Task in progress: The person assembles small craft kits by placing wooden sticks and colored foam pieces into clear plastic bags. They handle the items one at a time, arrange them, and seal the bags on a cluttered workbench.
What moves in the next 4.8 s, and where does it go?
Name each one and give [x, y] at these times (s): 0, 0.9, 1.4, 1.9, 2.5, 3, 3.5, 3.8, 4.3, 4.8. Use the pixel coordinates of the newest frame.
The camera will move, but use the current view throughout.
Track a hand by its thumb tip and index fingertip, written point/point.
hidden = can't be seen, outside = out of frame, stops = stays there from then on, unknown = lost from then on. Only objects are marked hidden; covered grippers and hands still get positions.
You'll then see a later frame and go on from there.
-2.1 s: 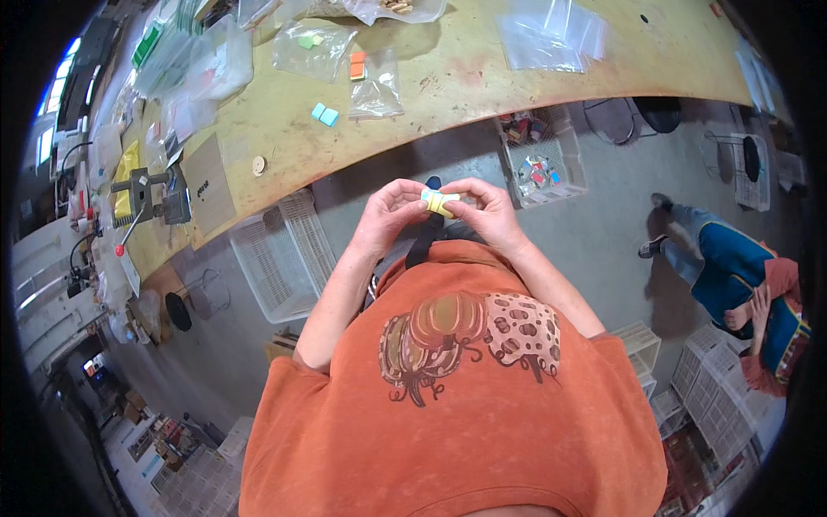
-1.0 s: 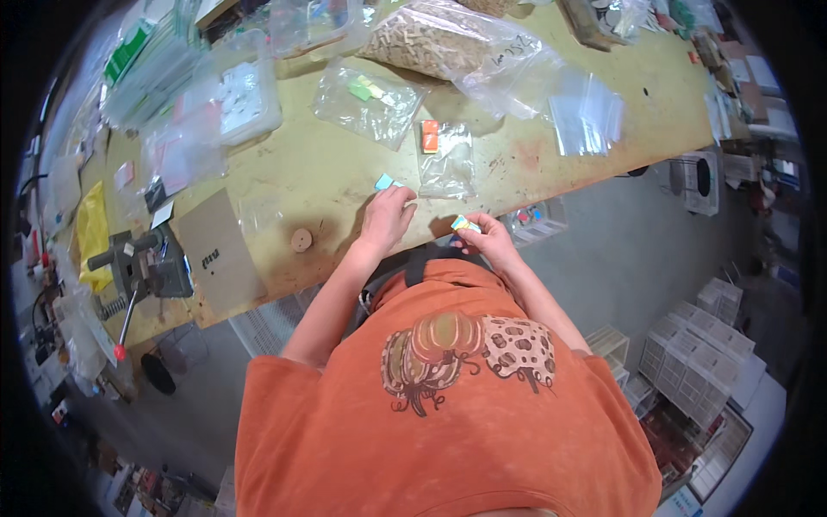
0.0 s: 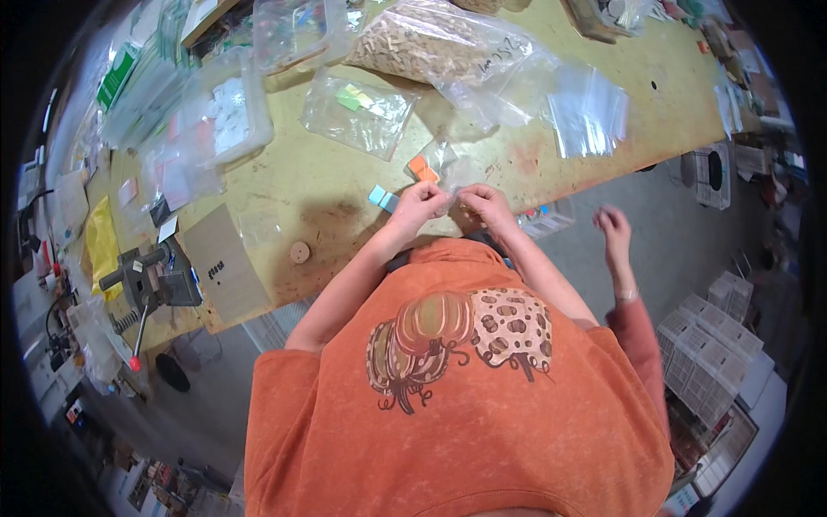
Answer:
stack of yellow and blue foam pieces: [462, 215] [476, 208] [483, 200] [435, 211] [413, 196] [409, 188] [416, 184] [394, 188] [401, 181] [409, 173]
light blue foam squares: [382, 198] [382, 198] [382, 198] [382, 198] [382, 198] [382, 198] [382, 198] [382, 198] [378, 203] [407, 183]
orange foam squares: [423, 169] [413, 162] [394, 188] [376, 213] [350, 207] [363, 189] [308, 178] [314, 179] [331, 189] [419, 178]
clear plastic bag: [442, 172] [445, 166] [430, 172] [385, 198] [365, 198] [357, 193] [278, 189] [257, 187] stops
left hand: [445, 194]/[438, 199] [441, 183]/[432, 186] [437, 188]/[439, 178] [341, 196]/[361, 190] [324, 203]/[326, 203] [314, 188]/[315, 188] [238, 198]/[241, 195] [293, 202]/[285, 186] [336, 195]/[321, 188] [416, 190]/[402, 176]
right hand: [462, 194]/[460, 198] [464, 187]/[464, 199] [472, 180]/[465, 183] [418, 194]/[411, 197] [396, 186]/[389, 191] [393, 174]/[387, 179] [402, 167]/[399, 177] [391, 194]/[387, 184] [396, 205]/[387, 187] [422, 164]/[408, 171]

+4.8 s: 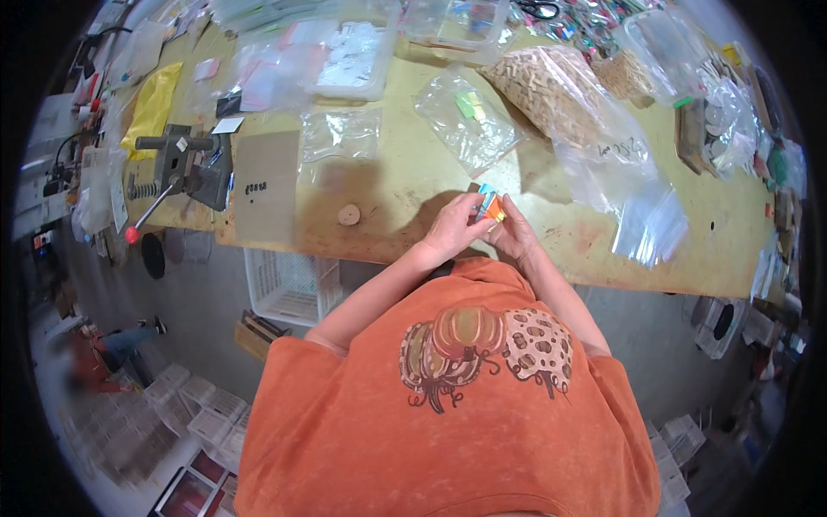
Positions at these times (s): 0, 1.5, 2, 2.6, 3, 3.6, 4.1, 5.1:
stack of yellow and blue foam pieces: [486, 198] [498, 174] [505, 174] hidden hidden hidden hidden hidden
light blue foam squares: [483, 207] [495, 169] [495, 170] [494, 173] [474, 174] [450, 176] [431, 179] [438, 173]
orange foam squares: [494, 208] [500, 192] [490, 185] [486, 180] hidden hidden hidden hidden
clear plastic bag: [341, 136] [341, 136] [341, 136] [341, 136] [341, 136] [341, 136] [341, 136] [414, 214]
clear zip bag with green foam pieces: [468, 119] [463, 139] [472, 147] [501, 176] [481, 232] [463, 211] [441, 167] [450, 140]
stack of round wooden discs: [349, 215] [349, 215] [349, 215] [349, 215] [349, 215] [359, 214] [364, 212] [373, 227]
left hand: [486, 217]/[479, 198] [471, 171]/[472, 171] [482, 174]/[480, 174] [477, 168]/[479, 165] [474, 222]/[483, 196] [370, 213]/[349, 209] [378, 210]/[365, 206] [396, 226]/[398, 215]
right hand: [500, 197]/[484, 195] [503, 173]/[493, 171] [508, 175]/[503, 158] [526, 217]/[517, 196] [501, 228]/[499, 225] [482, 226]/[478, 222] [487, 179]/[480, 160] [443, 235]/[419, 215]

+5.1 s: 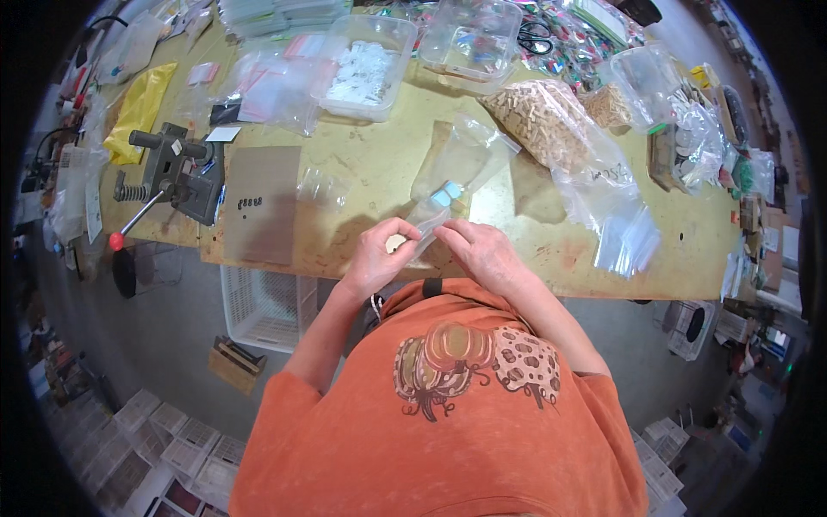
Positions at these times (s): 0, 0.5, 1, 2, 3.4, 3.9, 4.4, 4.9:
clear plastic bag: [424, 233] [442, 238] [443, 238] [444, 238] [406, 244] [421, 179] stops
stack of round wooden discs: [395, 243] [419, 248] [419, 259] [411, 222] [399, 243] [392, 190] stops
clear bag of pink-edged zip bags: [274, 96] [274, 96] [274, 96] [274, 96] [274, 96] [270, 91] [333, 187] [374, 254]
left hand: [414, 243]/[416, 233] [436, 248]/[437, 228] [438, 252]/[443, 238] [420, 215]/[421, 194] [326, 178]/[323, 176] [303, 115]/[302, 110] [357, 217]/[363, 206] [395, 269]/[405, 265]
right hand: [459, 252]/[439, 233] [463, 262]/[453, 250] [460, 272]/[452, 256] [476, 268]/[469, 261] [434, 262]/[431, 255] [445, 196]/[441, 191] [421, 209]/[426, 196] [406, 237]/[411, 243]

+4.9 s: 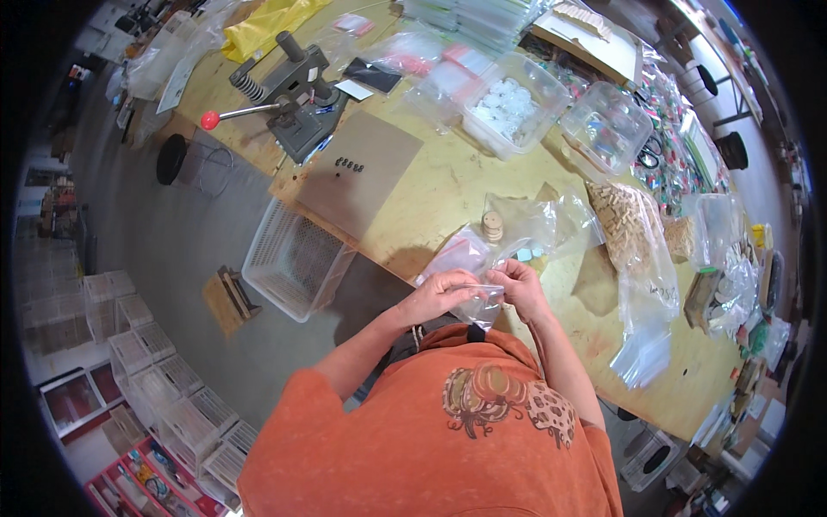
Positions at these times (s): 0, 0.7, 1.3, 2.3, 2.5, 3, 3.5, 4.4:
clear bag of pink-edged zip bags: [463, 271] [466, 276] [478, 299] [479, 175] [499, 150] [476, 147] stops
bunch of small black pieces: [349, 164] [349, 164] [349, 164] [349, 164] [349, 164] [349, 164] [353, 166] [361, 178]
left hand: [472, 293]/[481, 294] [430, 271]/[433, 269] [455, 299]/[441, 284] [477, 232]/[479, 214] [412, 216]/[414, 202] [346, 184]/[340, 161] [354, 179]/[356, 162] [353, 191]/[350, 176]
right hand: [490, 271]/[491, 277] [505, 279]/[509, 291] [494, 312]/[499, 323] [521, 163]/[516, 169] [542, 137]/[541, 132] [388, 190]/[385, 180] [372, 178]/[367, 170] [391, 196]/[387, 187]

